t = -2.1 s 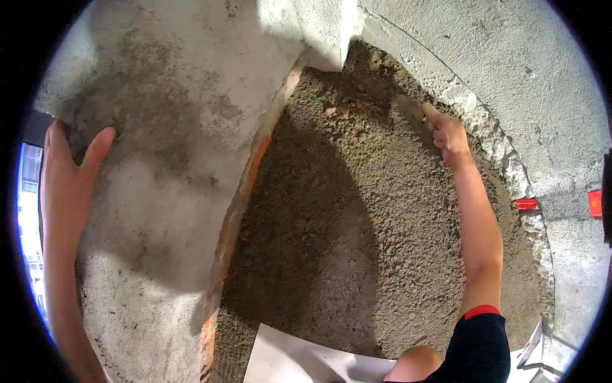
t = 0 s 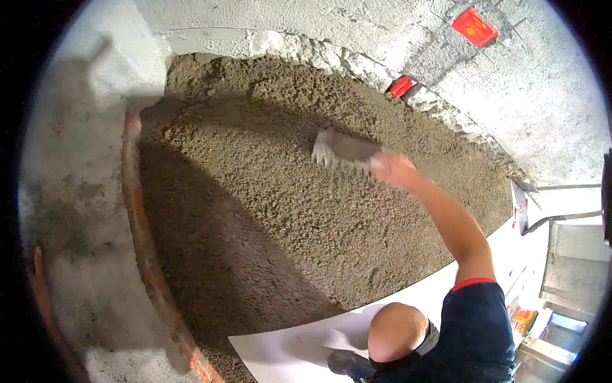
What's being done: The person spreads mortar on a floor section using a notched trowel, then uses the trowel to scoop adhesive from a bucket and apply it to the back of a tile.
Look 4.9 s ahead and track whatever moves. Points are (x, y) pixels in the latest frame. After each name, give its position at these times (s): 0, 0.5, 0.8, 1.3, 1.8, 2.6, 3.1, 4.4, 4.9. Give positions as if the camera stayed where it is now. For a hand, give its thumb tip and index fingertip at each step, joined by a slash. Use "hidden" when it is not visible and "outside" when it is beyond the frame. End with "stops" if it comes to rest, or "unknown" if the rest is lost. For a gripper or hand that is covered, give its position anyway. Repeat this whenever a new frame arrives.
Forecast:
notched steel trowel with wooden handle: (359, 156) (400, 167) (345, 129) (195, 128) (247, 106) (355, 125) (215, 116) (204, 326) (210, 357)
right hand: (374, 176)/(376, 163) (405, 160)/(400, 166) (347, 122)/(343, 130) (188, 137)/(193, 138) (238, 120)/(255, 105) (365, 114)/(358, 127) (214, 107)/(216, 120) (202, 349)/(206, 339) (235, 351)/(241, 345)

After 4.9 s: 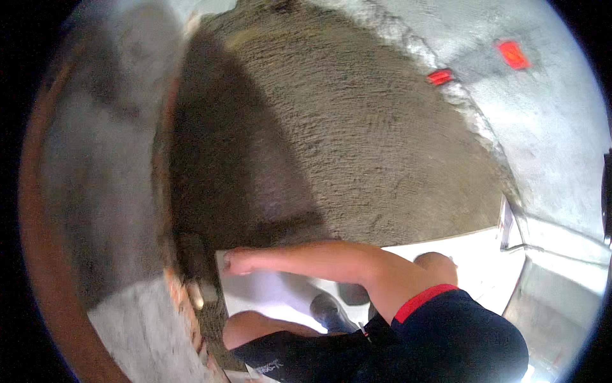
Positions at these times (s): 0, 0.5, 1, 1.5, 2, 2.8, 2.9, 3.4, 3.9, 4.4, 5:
notched steel trowel with wooden handle: (196, 278) hidden hidden hidden hidden (483, 232) (489, 236) (504, 227) (503, 227) (506, 212) (507, 198)
right hand: (226, 274)/(233, 270) (425, 263)/(426, 265) (365, 330)/(363, 331) (397, 330)/(394, 332) (446, 294)/(442, 295) (470, 236)/(468, 232) (480, 231)/(476, 231) (501, 216)/(497, 215) (501, 216)/(498, 216) (504, 203)/(502, 203) (506, 187)/(505, 186)

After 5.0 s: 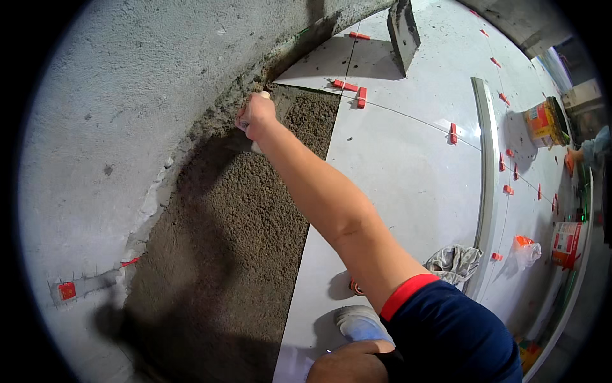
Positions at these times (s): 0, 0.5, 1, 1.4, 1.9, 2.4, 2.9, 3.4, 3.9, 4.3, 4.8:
notched steel trowel with wooden handle: (260, 110) (296, 121) (317, 118) (310, 130) (318, 126) (287, 176) (293, 222) (303, 148) (314, 128) (310, 140) (296, 202)
right hand: (251, 95)/(248, 98) (285, 107)/(282, 104) (304, 101)/(303, 105) (295, 116)/(294, 125) (303, 110)/(303, 117) (267, 208)/(272, 199) (316, 279)/(303, 255) (383, 189)/(392, 168) (383, 193)/(390, 170) (382, 194)/(387, 170) (386, 186)/(392, 167)

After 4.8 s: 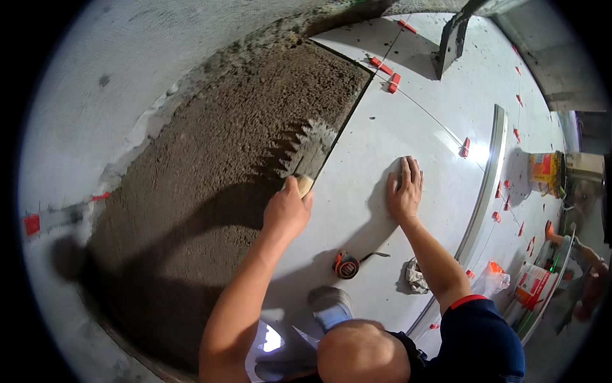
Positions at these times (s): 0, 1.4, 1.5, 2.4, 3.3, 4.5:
notched steel trowel with wooden handle: (306, 165) (225, 340) (224, 344) (220, 359) (224, 352) (248, 261)
left hand: (314, 193)/(298, 178) (231, 361)/(228, 350) (229, 365)/(226, 354) (225, 376)/(222, 374) (232, 369)/(227, 365) (261, 292)/(256, 274)
right hand: (395, 176)/(406, 159) (399, 177)/(409, 161) (392, 185)/(404, 166) (361, 265)/(364, 236) (320, 258)/(316, 234) (297, 289)/(307, 256)

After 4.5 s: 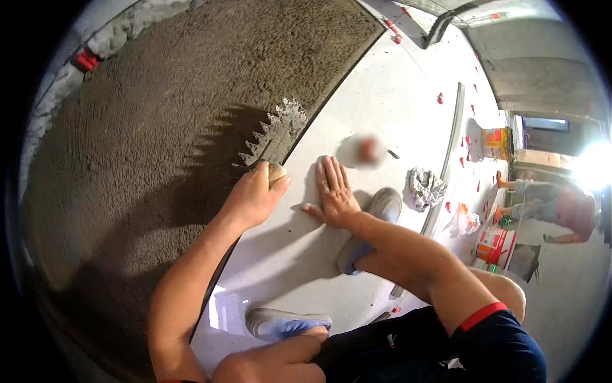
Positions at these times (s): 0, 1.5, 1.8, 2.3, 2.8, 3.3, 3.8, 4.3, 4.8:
notched steel trowel with wooden handle: (273, 146) (252, 186) (233, 199) (233, 222) (209, 260) (191, 302) (187, 245) (241, 200) (236, 201)
left hand: (287, 184)/(272, 171) (266, 219)/(244, 218) (241, 241)/(227, 229) (250, 254)/(233, 244) (224, 298)/(208, 286) (202, 334)/(190, 324) (211, 298)/(190, 275) (254, 232)/(233, 225) (236, 224)/(219, 224)
right hand: (304, 208)/(322, 164) (310, 198)/(323, 164) (308, 197)/(319, 163) (310, 195)/(321, 162) (312, 192)/(323, 160) stops

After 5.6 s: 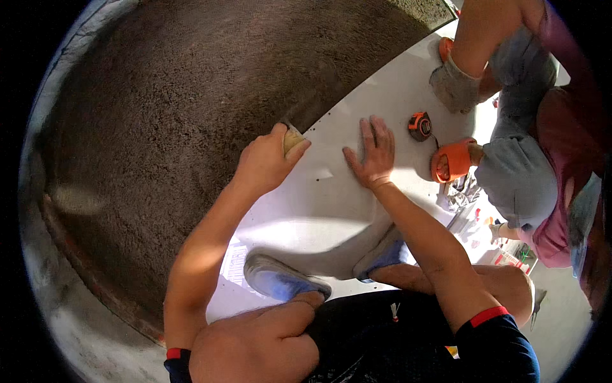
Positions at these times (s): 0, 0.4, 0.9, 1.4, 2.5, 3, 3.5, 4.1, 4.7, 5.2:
notched steel trowel with wooden handle: (302, 119) (305, 111) (185, 104) (318, 94) (276, 58) (234, 8) (340, 75) (218, 59) (148, 147) (127, 147)
left hand: (305, 144)/(277, 144) (304, 140)/(277, 141) (193, 140)/(195, 142) (302, 123)/(291, 126) (295, 78)/(299, 82) (235, 249)/(231, 238) (184, 274)/(177, 281) (188, 273)/(178, 285) (181, 278)/(174, 287) (185, 274)/(175, 283)
right hand: (347, 150)/(365, 121) (347, 150)/(364, 120) (347, 149)/(365, 119) (350, 147)/(367, 119) (297, 119)/(292, 93) (297, 55)/(283, 42) (378, 97)/(365, 87) (279, 67)/(268, 58) (192, 156)/(187, 141) (164, 159)/(158, 147)

